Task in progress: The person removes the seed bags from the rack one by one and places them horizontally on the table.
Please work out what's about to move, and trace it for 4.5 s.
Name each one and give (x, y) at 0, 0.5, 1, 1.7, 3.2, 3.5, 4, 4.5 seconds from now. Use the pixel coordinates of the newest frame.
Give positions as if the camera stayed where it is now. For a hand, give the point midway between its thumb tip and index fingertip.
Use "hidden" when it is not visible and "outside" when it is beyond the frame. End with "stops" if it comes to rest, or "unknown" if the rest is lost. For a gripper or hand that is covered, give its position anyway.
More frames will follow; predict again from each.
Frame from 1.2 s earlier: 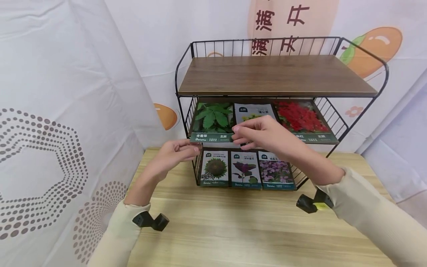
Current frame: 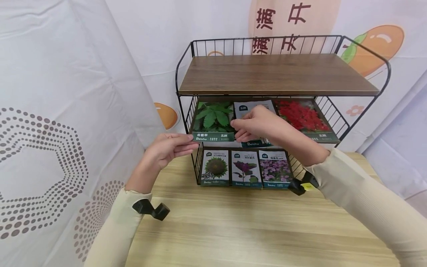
green leaf seed packet: (213, 121) (213, 120) (212, 118) (212, 117) (215, 126) (214, 133) (211, 150) (205, 160)
left hand: (197, 138) (197, 138) (195, 136) (196, 135) (197, 153) (197, 163) (195, 177) (191, 186)
right hand: (237, 124) (240, 122) (239, 122) (238, 123) (243, 149) (242, 159) (237, 174) (230, 183)

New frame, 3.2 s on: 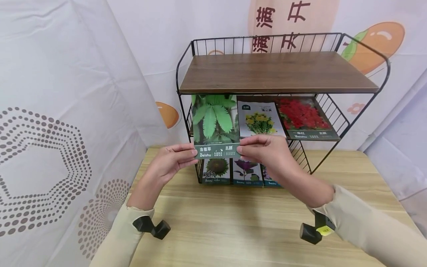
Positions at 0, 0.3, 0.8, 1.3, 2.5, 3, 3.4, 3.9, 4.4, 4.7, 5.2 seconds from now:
green leaf seed packet: (216, 125) (214, 131) (212, 148) (205, 158) (177, 174) (177, 182) (177, 191) (178, 197) (179, 200) stops
left hand: (197, 152) (198, 162) (196, 175) (192, 184) (168, 200) (167, 207) (167, 216) (167, 219) (165, 220) stops
right hand: (243, 147) (242, 157) (238, 172) (230, 181) (201, 194) (197, 202) (196, 210) (196, 215) (195, 218) stops

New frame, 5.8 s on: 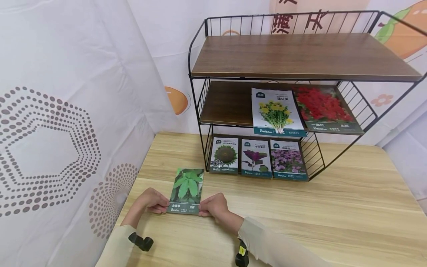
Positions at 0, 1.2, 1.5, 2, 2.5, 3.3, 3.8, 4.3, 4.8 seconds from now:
left hand: (170, 207) (169, 207) (171, 202) (197, 177) (228, 148) (251, 130) (256, 129) stops
right hand: (202, 208) (203, 210) (206, 205) (217, 183) (252, 157) (314, 124) (315, 128) (312, 129) (313, 123)

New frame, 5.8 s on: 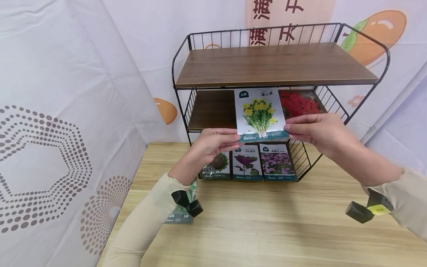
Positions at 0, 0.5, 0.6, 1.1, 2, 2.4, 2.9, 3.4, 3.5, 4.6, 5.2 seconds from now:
white seed packet with yellow flowers: (260, 115) (258, 115) (256, 116) (252, 120) (243, 126) (239, 132) (234, 143) (231, 154) (231, 155) (228, 169) (225, 175)
left hand: (242, 135) (240, 137) (239, 139) (235, 144) (228, 153) (224, 157) (220, 167) (217, 176) (217, 176) (216, 190) (213, 197)
right hand: (290, 124) (287, 128) (285, 130) (280, 137) (270, 148) (265, 153) (260, 162) (255, 172) (255, 173) (251, 186) (247, 192)

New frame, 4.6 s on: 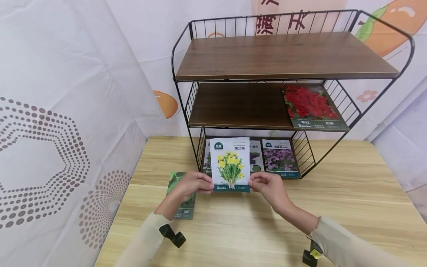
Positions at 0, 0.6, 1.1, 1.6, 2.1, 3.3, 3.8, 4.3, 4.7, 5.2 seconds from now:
white seed packet with yellow flowers: (230, 165) (227, 172) (224, 179) (223, 185) (222, 190) (217, 200) (216, 201) (215, 202) stops
left hand: (217, 187) (214, 194) (210, 201) (209, 207) (208, 210) (203, 220) (201, 222) (200, 222) stops
right hand: (253, 183) (249, 190) (246, 198) (245, 203) (243, 207) (238, 217) (236, 219) (235, 220) (234, 218) (232, 216)

